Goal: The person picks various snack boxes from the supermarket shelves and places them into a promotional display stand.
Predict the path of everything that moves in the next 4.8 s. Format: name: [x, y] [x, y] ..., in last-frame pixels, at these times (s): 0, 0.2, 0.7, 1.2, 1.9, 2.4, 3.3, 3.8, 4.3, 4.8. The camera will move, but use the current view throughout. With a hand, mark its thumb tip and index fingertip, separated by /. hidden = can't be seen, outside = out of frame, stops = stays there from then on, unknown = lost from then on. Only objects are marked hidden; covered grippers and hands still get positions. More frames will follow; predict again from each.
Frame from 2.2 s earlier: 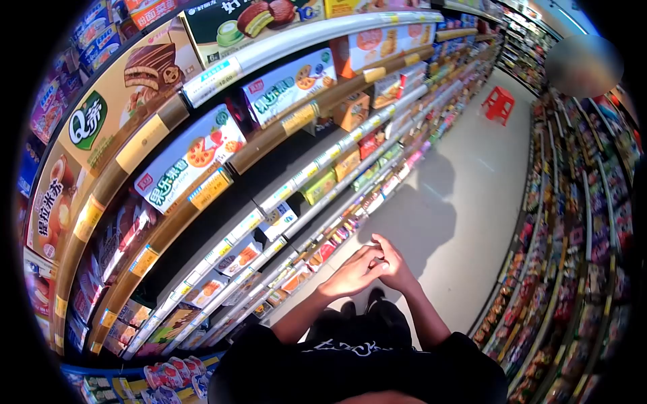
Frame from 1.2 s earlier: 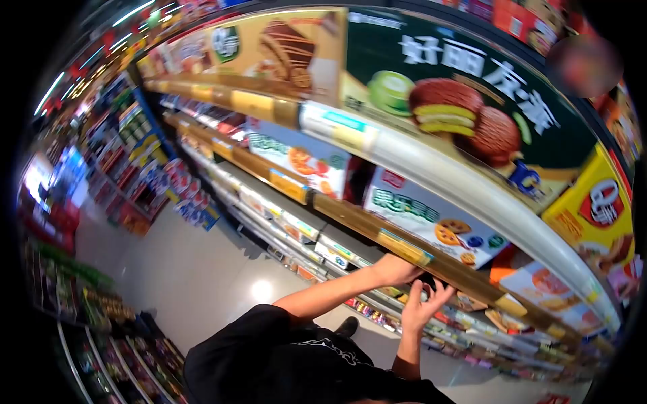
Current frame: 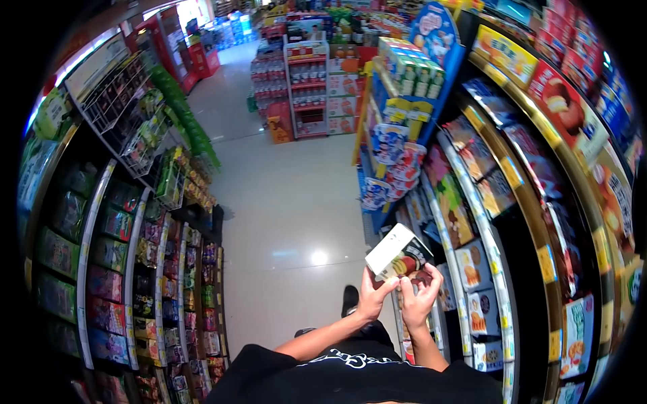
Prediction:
green and cream matcha pie box: [398, 256] [349, 224] [292, 148] [271, 124] [288, 81] [292, 54] [293, 48] [294, 47] [294, 47] hidden
left hand: [394, 279]/[383, 258] [344, 241]/[339, 229] [280, 151]/[276, 148] [262, 123]/[262, 124] [283, 80]/[280, 80] [292, 52]/[288, 52] [288, 45]/[286, 44] [287, 45]/[284, 44] [296, 74]/[299, 73] [288, 116]/[292, 118]
right hand: [404, 279]/[427, 263] [353, 238]/[359, 225] [298, 140]/[305, 135] [274, 112]/[281, 109] [292, 70]/[294, 70] [298, 46]/[300, 45] [294, 40]/[297, 41] [298, 41]/[303, 41] [290, 72]/[297, 73] [285, 112]/[291, 115]

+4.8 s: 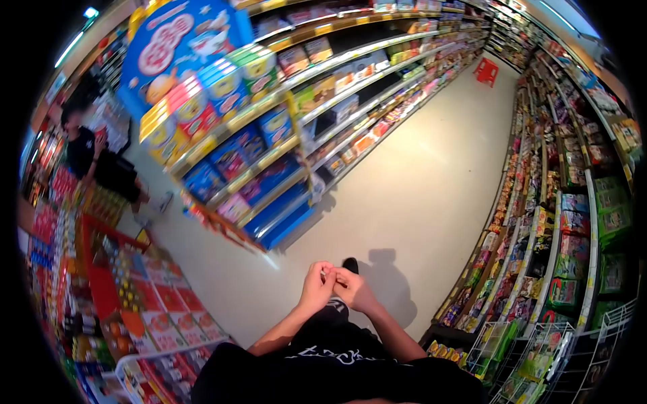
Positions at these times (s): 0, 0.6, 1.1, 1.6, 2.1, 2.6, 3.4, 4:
left hand: [333, 273]/[331, 267] [414, 154]/[413, 147] [419, 118]/[415, 116] [425, 89]/[426, 83] [425, 50]/[424, 44] [403, 25]/[397, 24] [398, 25]/[394, 21] [412, 48]/[414, 41]
right hand: [332, 282]/[329, 270] [411, 153]/[411, 143] [420, 118]/[416, 111] [424, 87]/[425, 87] [423, 49]/[423, 46] [406, 24]/[405, 18] [400, 27]/[399, 25] [417, 41]/[411, 33]

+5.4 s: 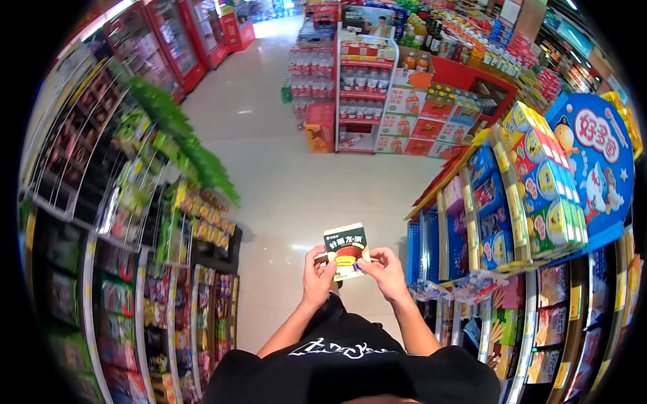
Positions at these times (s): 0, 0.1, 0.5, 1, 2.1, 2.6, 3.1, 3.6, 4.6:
green and cream matcha pie box: [347, 251] [352, 219] [360, 124] [349, 80] [366, 38] [365, 40] [363, 39] [363, 39] hidden
left hand: [334, 265]/[326, 251] [339, 229]/[331, 213] [343, 124]/[339, 106] [344, 76]/[337, 73] [359, 38]/[356, 33] [359, 41]/[358, 38] [363, 49]/[362, 40] [375, 97]/[389, 93] [383, 325]/[387, 344]
right hand: [361, 262]/[367, 254] [363, 225]/[370, 221] [365, 123]/[369, 122] [358, 78]/[360, 77] [370, 33]/[371, 35] [367, 34]/[370, 36] [369, 31]/[375, 33] [381, 86]/[382, 89] [386, 327]/[388, 335]

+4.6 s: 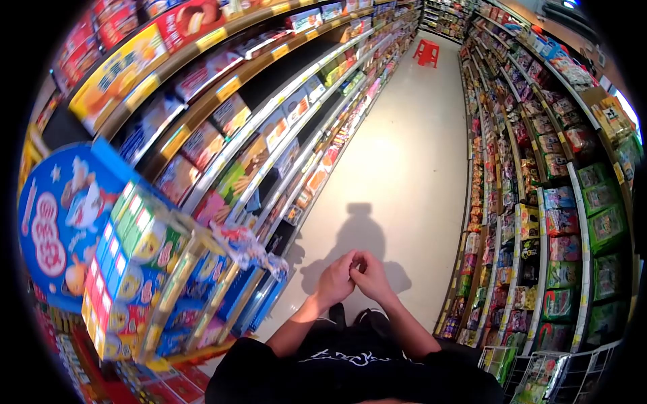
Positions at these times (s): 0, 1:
left hand: [352, 272]/[357, 253] [386, 121]/[387, 108]
right hand: [351, 269]/[352, 260] [384, 114]/[387, 111]

